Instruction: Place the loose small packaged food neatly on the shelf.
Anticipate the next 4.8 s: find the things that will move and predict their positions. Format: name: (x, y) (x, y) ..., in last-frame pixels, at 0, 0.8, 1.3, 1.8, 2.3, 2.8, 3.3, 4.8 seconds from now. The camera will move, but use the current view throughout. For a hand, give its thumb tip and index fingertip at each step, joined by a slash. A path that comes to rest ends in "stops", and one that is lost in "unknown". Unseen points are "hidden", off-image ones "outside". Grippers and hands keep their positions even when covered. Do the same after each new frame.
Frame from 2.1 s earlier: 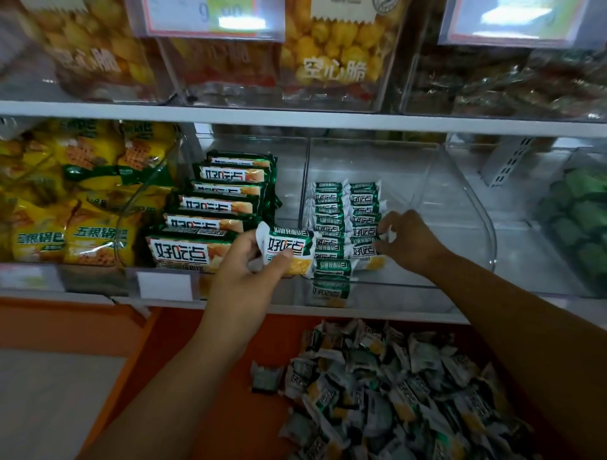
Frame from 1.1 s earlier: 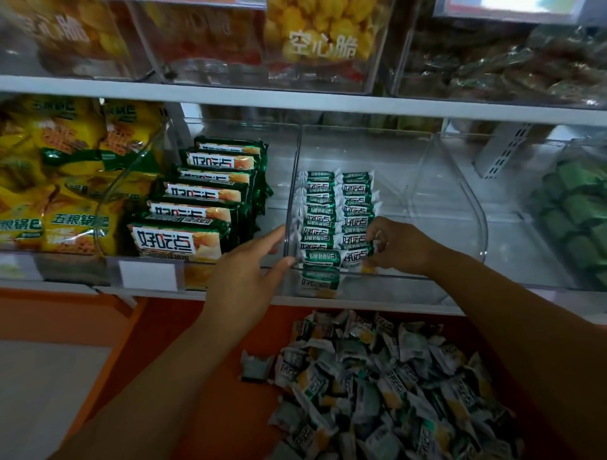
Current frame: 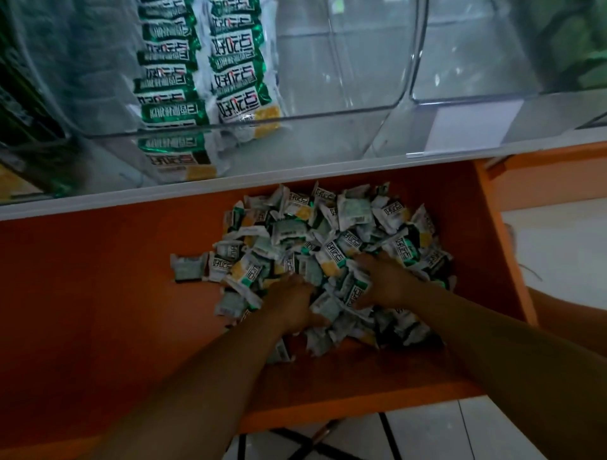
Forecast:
small green-white biscuit packet: (356, 287) (341, 263) (226, 218) (259, 109) (240, 108) hidden hidden (238, 104)
small green-white biscuit packet: hidden (301, 240) (181, 191) (5, 116) (33, 123) (79, 124) (105, 147) (245, 141)
small green-white biscuit packet: hidden (253, 232) (147, 156) outside outside outside (18, 71) outside
left hand: (328, 320)/(308, 299) (256, 248)/(241, 217) (145, 181)/(108, 118) outside outside outside (38, 111)/outside outside
right hand: (352, 307)/(351, 251) (319, 284)/(322, 237) (190, 225)/(191, 164) (268, 123)/(259, 93) (246, 123)/(245, 87) (72, 108)/outside (103, 189)/(56, 106) (241, 135)/(235, 113)

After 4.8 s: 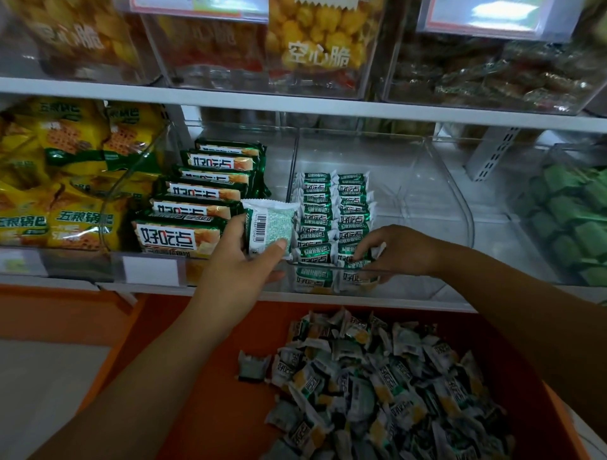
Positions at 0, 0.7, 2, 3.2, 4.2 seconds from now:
small green-white biscuit packet: (269, 229) (304, 237) (397, 180) (380, 191) (380, 191)
left hand: (280, 237)/(265, 209) (310, 249)/(297, 228) (296, 231)/(286, 192) (363, 363)/(365, 332) (351, 391)/(339, 393)
right hand: (358, 274)/(355, 261) (339, 261)/(337, 217) (401, 171)/(398, 166) (402, 338)/(393, 328) (398, 386)/(403, 366)

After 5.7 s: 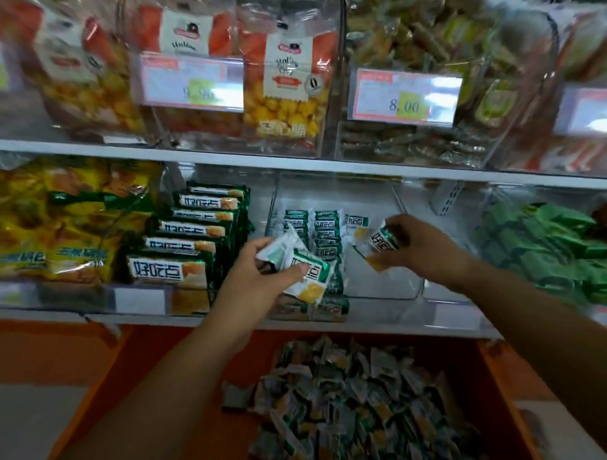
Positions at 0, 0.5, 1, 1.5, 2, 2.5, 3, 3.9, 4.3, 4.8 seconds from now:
small green-white biscuit packet: (377, 246) (358, 226) (355, 233) stops
small green-white biscuit packet: (308, 277) (274, 241) (274, 242) (308, 278) (367, 229) (360, 244) stops
small green-white biscuit packet: (279, 250) (248, 222) (250, 223) (280, 254) (285, 253) (274, 251) (294, 274) (317, 291) (329, 265) (364, 254)
left hand: (307, 263)/(285, 236) (267, 233)/(251, 209) (267, 235)/(251, 211) (308, 267)/(284, 242) (285, 253)/(279, 239) (273, 248)/(272, 234) (299, 265)/(292, 245) (314, 285)/(311, 256) (307, 267)/(300, 244) (273, 267)/(267, 232)
right hand: (371, 255)/(380, 231) (365, 224)/(361, 212) (356, 230)/(354, 214) (307, 268)/(308, 244) (364, 229)/(364, 216) (358, 239)/(356, 229) (302, 307)/(297, 272) (317, 303)/(319, 283) (329, 269)/(337, 265) (362, 250)/(356, 235)

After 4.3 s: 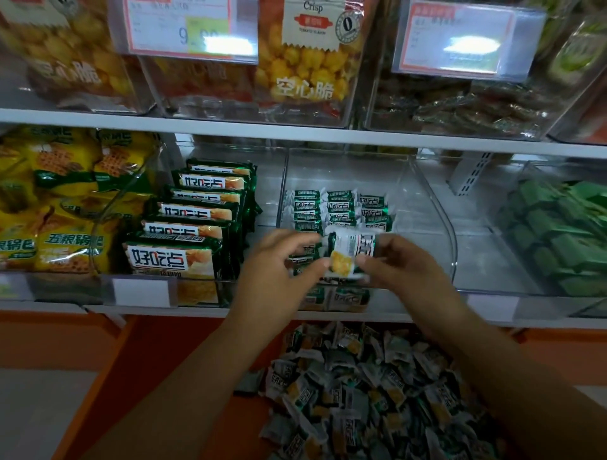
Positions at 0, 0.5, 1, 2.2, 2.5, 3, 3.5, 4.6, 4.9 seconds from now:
small green-white biscuit packet: (349, 252) (380, 238) stops
small green-white biscuit packet: hidden hidden hidden (379, 404) (354, 406) (373, 421) (383, 402) (380, 240) (379, 249)
small green-white biscuit packet: hidden hidden hidden hidden hidden (356, 411) (371, 361) (305, 245) (303, 247)
small green-white biscuit packet: hidden hidden hidden (330, 402) (308, 400) (308, 397) (339, 350) (268, 237) (267, 239)
left hand: (328, 257)/(320, 230) (288, 255)/(279, 216) (316, 283)/(311, 253) (331, 415)/(316, 406) (317, 405)/(296, 379) (319, 399)/(293, 374) (374, 378)/(351, 342) (300, 250)/(278, 218) (297, 255)/(275, 220)
right hand: (353, 259)/(360, 253) (380, 234)/(373, 218) (388, 265)/(383, 248) (371, 420)/(380, 388) (341, 417)/(359, 385) (353, 411)/(368, 400) (353, 400)/(366, 351) (381, 238)/(376, 220) (378, 255)/(374, 232)

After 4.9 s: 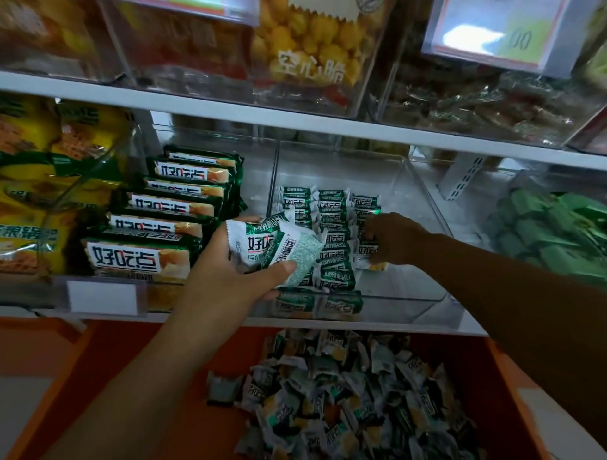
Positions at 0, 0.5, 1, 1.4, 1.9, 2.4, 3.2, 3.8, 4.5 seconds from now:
small green-white biscuit packet: (296, 252) (331, 281) (346, 300) (341, 310) (381, 254) (380, 269) stops
small green-white biscuit packet: (254, 242) (284, 269) (293, 285) (293, 277) (288, 268) (302, 278) (386, 268) (377, 282) (377, 282)
left hand: (289, 261)/(264, 220) (351, 286)/(305, 242) (326, 298)/(308, 270) (334, 306)/(303, 262) (303, 267)/(284, 241) (310, 279)/(294, 302) (270, 265)/(264, 221) (282, 284)/(283, 251) (297, 425)/(291, 370)
right hand: (370, 260)/(366, 235) (344, 287)/(351, 251) (326, 317)/(340, 286) (335, 316)/(335, 294) (380, 256)/(372, 231) (346, 248)/(345, 235) (388, 262)/(378, 245) (386, 253)/(376, 234) (363, 379)/(365, 339)

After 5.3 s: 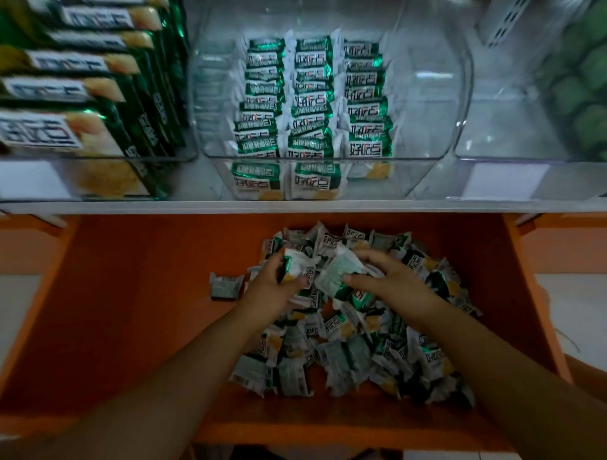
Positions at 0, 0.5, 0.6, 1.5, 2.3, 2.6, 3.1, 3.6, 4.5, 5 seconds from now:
small green-white biscuit packet: (359, 295) (346, 320) (352, 284) (376, 174) (372, 162) stops
small green-white biscuit packet: (339, 271) (301, 272) (286, 264) (242, 205) (250, 171) (266, 151) (246, 71) (272, 25) outside outside
small green-white biscuit packet: (298, 268) (262, 246) (244, 234) (199, 154) (182, 136) (164, 128) (160, 95) (92, 48) (184, 32) (264, 37)
left hand: (307, 273)/(291, 248) (312, 282)/(285, 228) (299, 279)/(259, 204) (225, 191)/(218, 131) (200, 137)/(197, 111) (172, 110)/(158, 92) (164, 76)/(137, 70) (110, 46)/(104, 37) (164, 63)/(165, 39) (208, 110)/(181, 46)
right hand: (340, 275)/(341, 255) (309, 291)/(311, 237) (318, 284)/(331, 234) (375, 163)/(359, 124) (213, 223)/(231, 140) (266, 152)/(268, 111) (235, 71)/(236, 34) (270, 19)/outside (197, 36)/(190, 20) (262, 34)/(260, 12)

